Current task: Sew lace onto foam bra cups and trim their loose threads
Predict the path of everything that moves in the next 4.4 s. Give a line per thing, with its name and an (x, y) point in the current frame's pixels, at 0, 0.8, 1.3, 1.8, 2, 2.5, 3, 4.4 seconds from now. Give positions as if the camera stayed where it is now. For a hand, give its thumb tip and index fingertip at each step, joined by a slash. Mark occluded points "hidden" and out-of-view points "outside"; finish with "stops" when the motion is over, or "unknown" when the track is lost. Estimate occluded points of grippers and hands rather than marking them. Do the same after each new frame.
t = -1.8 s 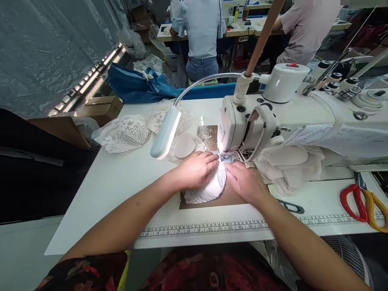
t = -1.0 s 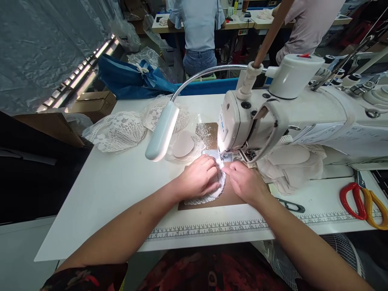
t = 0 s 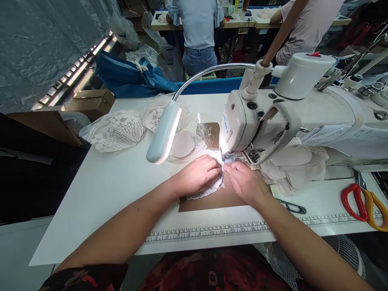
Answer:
white lace bra piece with foam cups: (210, 178) (210, 173) (209, 170) (207, 163) (207, 160) (206, 154) (205, 152) (203, 151)
left hand: (217, 176)/(222, 173) (222, 178)/(226, 170) (220, 173)/(226, 166) (218, 168)/(222, 160) (217, 166)/(220, 158) (216, 172)/(212, 174) (215, 178)/(222, 171) (216, 180)/(221, 175)
right hand: (235, 174)/(224, 169) (234, 173)/(223, 167) (234, 172)/(225, 168) (233, 172)/(222, 165) (234, 172)/(223, 164) (236, 173)/(224, 169) (234, 176)/(222, 172) (235, 179)/(223, 177)

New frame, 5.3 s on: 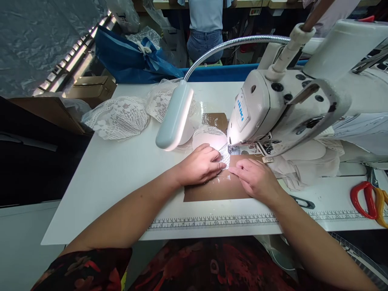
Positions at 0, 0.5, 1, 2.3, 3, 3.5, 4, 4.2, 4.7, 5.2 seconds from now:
white lace bra piece with foam cups: (209, 141) (209, 140) (210, 140) (207, 142) (204, 158) (204, 157) (202, 153) (202, 149) (202, 146) (200, 144)
left hand: (222, 171)/(226, 167) (224, 170)/(227, 164) (225, 165)/(228, 159) (222, 163)/(217, 152) (221, 167)/(221, 167) (222, 169)/(224, 166) (227, 175)/(230, 162) (228, 173)/(229, 158) stops
right hand: (242, 173)/(229, 172) (239, 173)/(228, 171) (240, 172)/(230, 171) (243, 165)/(232, 158) (244, 165)/(232, 160) (247, 167)/(235, 165) (235, 180)/(233, 181) (234, 178)/(230, 177) (234, 175)/(229, 172) (234, 173)/(229, 169)

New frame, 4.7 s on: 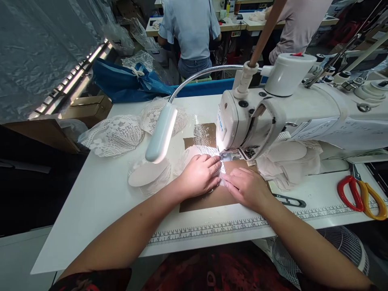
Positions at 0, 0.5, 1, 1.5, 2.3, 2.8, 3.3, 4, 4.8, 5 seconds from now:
white lace bra piece with foam cups: (195, 155) (193, 154) (185, 151) (175, 160) (206, 211) (201, 222) (198, 225) (205, 219) (198, 233) (200, 231)
small black thread snips: (290, 200) (290, 200) (290, 200) (279, 201) (282, 203) (226, 195) (221, 196) (225, 189) (247, 205) (235, 202)
left hand: (220, 178)/(221, 164) (220, 173)/(221, 164) (214, 165)/(216, 155) (204, 169)/(208, 169) (211, 196)/(211, 191) (214, 207)/(219, 201) (214, 209)/(214, 208) (206, 211)/(212, 197) (209, 213)/(210, 209) (209, 210)/(211, 209)
right hand: (227, 181)/(222, 179) (227, 179)/(222, 175) (224, 175)/(218, 165) (267, 200)/(258, 185) (283, 211)/(269, 194) (224, 204)/(217, 192) (217, 202)/(214, 199) (214, 198)/(216, 196) (236, 214)/(233, 201) (231, 210)/(224, 200)

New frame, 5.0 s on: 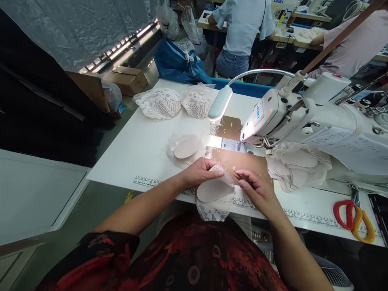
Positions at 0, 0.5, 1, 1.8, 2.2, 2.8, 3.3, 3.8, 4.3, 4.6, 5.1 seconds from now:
white lace bra piece with foam cups: (213, 188) (213, 186) (217, 178) (213, 176) (220, 166) (229, 179) (229, 181) (230, 182) (230, 182) (228, 186) (227, 183)
small black thread snips: (244, 179) (233, 169) (238, 168) (225, 185) (251, 173) (251, 173) (235, 163) (238, 161) (232, 162) (230, 166) (236, 156)
left hand: (226, 174)/(225, 177) (225, 173)/(226, 177) (223, 164)/(220, 164) (218, 163)/(216, 163) (201, 142)/(200, 130) (221, 152)/(216, 154) (226, 168)/(229, 155) (228, 164)/(226, 168) (228, 165)/(217, 168) (223, 169)/(221, 170) (216, 163)/(218, 158)
right hand: (241, 181)/(235, 175) (228, 170)/(226, 168) (231, 171)/(231, 166) (231, 181)/(225, 181) (246, 175)/(241, 169) (241, 175)/(237, 168) (226, 163)/(226, 166) (235, 160)/(229, 159) (229, 162)/(225, 165) (224, 166)/(222, 161) (228, 159)/(225, 161)

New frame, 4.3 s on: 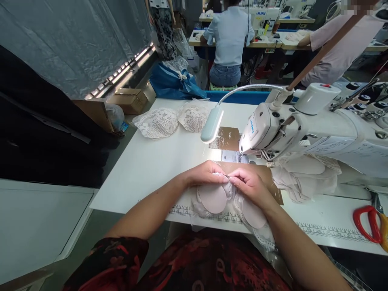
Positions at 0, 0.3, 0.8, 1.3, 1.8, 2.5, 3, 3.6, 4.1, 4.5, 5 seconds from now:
small black thread snips: (233, 178) (233, 181) (237, 171) (237, 177) (237, 179) (237, 177) (236, 178) (237, 178) (240, 172) (236, 178) (235, 179)
left hand: (230, 182)/(220, 186) (225, 187)/(223, 187) (217, 181)/(219, 175) (225, 183)/(211, 177) (226, 185)/(212, 178) (227, 188)/(214, 183) (223, 187)/(221, 180) (217, 179)/(217, 170) (228, 181)/(223, 183) (230, 181)/(224, 186) (231, 184)/(215, 185)
right hand: (231, 178)/(228, 181) (226, 182)/(224, 176) (229, 175)/(226, 176) (228, 181)/(227, 182) (229, 182)/(225, 181) (226, 181)/(227, 181) (227, 182)/(228, 184) (229, 181)/(229, 183) (237, 174)/(232, 170) (232, 181)/(229, 180) (230, 181)/(228, 180)

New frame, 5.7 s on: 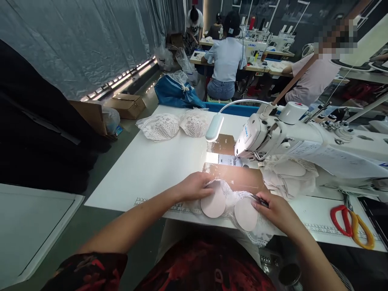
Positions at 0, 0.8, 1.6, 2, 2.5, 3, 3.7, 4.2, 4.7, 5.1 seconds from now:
white lace bra piece with foam cups: (230, 204) (228, 207) (201, 183) (174, 121) (178, 122) stops
small black thread snips: (260, 200) (222, 181) (228, 169) (190, 124) (225, 179) (273, 215) (277, 197) (271, 201) (286, 209) (286, 209)
sheer mesh bra piece with foam cups: (289, 170) (289, 170) (289, 170) (289, 170) (289, 170) (289, 170) (323, 181) (223, 190) (212, 202) (207, 194)
left hand: (215, 190)/(210, 190) (219, 184)/(219, 188) (180, 174)/(187, 172) (157, 119)/(159, 109) (180, 139)/(178, 127) (282, 195)/(292, 182) (305, 179)/(318, 175) (228, 172)/(219, 176) (223, 176)/(220, 183) (193, 157)/(188, 164)
right hand: (253, 200)/(256, 203) (220, 182)/(218, 183) (223, 170)/(219, 170) (191, 125)/(187, 118) (229, 180)/(217, 173) (269, 217)/(259, 208) (267, 196)/(268, 182) (267, 204)/(264, 194) (220, 191)/(219, 175) (237, 198)/(241, 202)

